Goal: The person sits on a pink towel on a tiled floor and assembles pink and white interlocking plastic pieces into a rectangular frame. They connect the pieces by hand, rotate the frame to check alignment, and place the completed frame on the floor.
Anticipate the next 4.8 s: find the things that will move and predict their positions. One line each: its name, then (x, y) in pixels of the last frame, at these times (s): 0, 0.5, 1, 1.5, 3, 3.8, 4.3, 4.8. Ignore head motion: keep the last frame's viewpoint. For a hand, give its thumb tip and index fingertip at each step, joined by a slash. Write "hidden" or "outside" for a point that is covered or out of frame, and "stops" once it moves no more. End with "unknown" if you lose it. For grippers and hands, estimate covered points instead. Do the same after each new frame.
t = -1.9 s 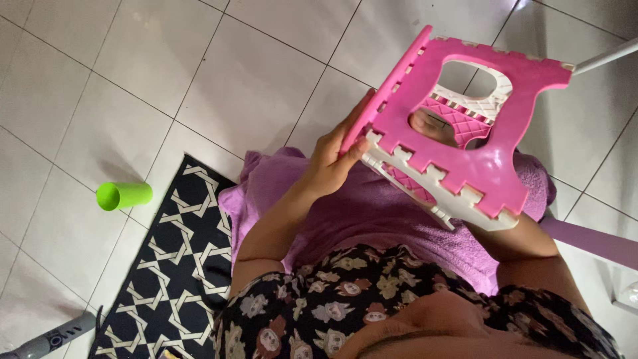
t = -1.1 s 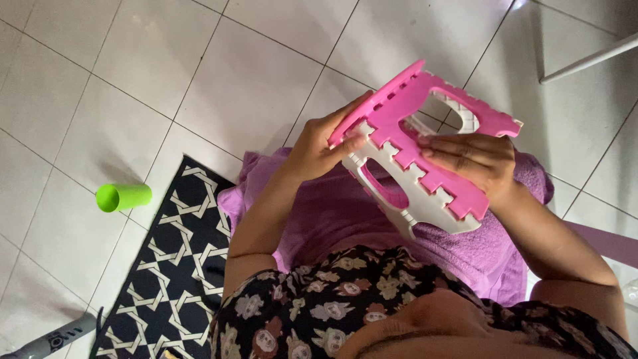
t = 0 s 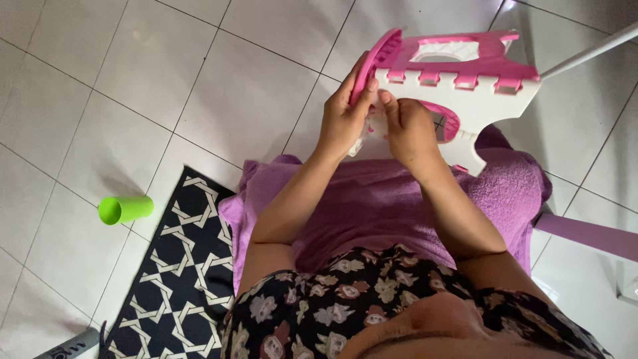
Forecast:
pink and white folding step stool: (441, 100) (431, 115) (428, 115) (427, 118) (434, 121) (430, 100) (434, 98) (433, 133)
left hand: (368, 82)/(366, 57) (355, 95)/(361, 47) (349, 101)/(358, 47) (339, 99)/(354, 47) (347, 102)/(374, 62) (362, 148)/(360, 88) (372, 136)/(352, 94) (375, 136)/(365, 94)
right hand: (381, 94)/(393, 115) (372, 106)/(384, 135) (365, 117)/(381, 145) (361, 120)/(375, 141) (371, 123)/(382, 148) (398, 77)/(391, 86) (377, 117)/(394, 122) (388, 116)/(396, 131)

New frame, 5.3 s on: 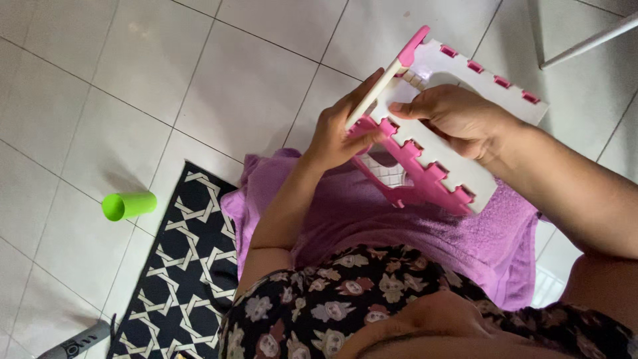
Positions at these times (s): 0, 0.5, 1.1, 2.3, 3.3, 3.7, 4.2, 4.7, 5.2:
pink and white folding step stool: (441, 122) (439, 119) (435, 93) (450, 105) (460, 118) (458, 136) (467, 142) (463, 114) (434, 154)
left hand: (386, 136)/(373, 77) (388, 140)/(368, 75) (394, 116)/(355, 72) (374, 94)/(360, 47) (359, 107)/(367, 80) (339, 101)/(366, 54) (326, 115)/(360, 65) (368, 142)/(371, 81) (340, 120)/(384, 81)
right hand: (393, 106)/(405, 122) (396, 100)/(399, 115) (379, 141)/(385, 116) (397, 105)/(409, 113) (392, 123)/(390, 151) (399, 140)/(392, 160) (394, 151)/(385, 168) (411, 86)/(405, 112) (394, 125)/(400, 143)

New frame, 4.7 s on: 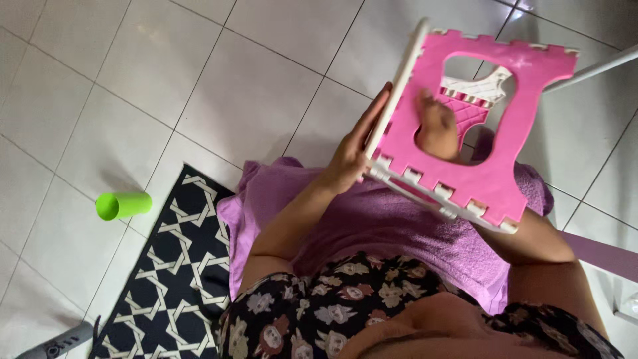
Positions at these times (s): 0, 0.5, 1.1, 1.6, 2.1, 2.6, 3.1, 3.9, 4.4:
pink and white folding step stool: (464, 128) (434, 165) (459, 139) (437, 133) (446, 178) (463, 151) (433, 109) (372, 96) (389, 106)
left hand: (373, 149)/(379, 91) (347, 126)/(390, 92) (370, 115)/(372, 78) (367, 102)/(365, 70) (335, 90)/(396, 104) (352, 61)/(391, 45) (358, 91)/(355, 66) (409, 132)/(407, 100) (353, 96)/(335, 100)
right hand: (415, 99)/(407, 123) (397, 135)/(401, 153) (426, 97)/(416, 114) (391, 118)/(384, 124) (393, 150)/(383, 147) (411, 104)/(405, 122) (392, 109)/(379, 128) (434, 93)/(419, 101) (434, 85)/(445, 94)

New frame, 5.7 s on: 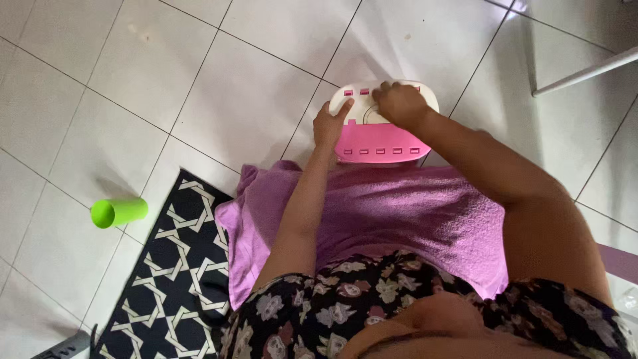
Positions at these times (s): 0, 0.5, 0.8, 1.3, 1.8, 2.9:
pink and white folding step stool: (384, 122) (388, 123) (385, 112) (382, 113) (374, 135) (382, 112)
left hand: (353, 99)/(341, 103) (352, 97)/(324, 91) (357, 104)/(323, 86) (321, 110)/(342, 122) (339, 134)/(335, 128) (383, 152)/(355, 98)
right hand: (380, 106)/(383, 97) (381, 143)/(395, 108) (409, 99)/(432, 76) (448, 102)/(424, 106) (412, 123)/(412, 126) (381, 149)/(407, 101)

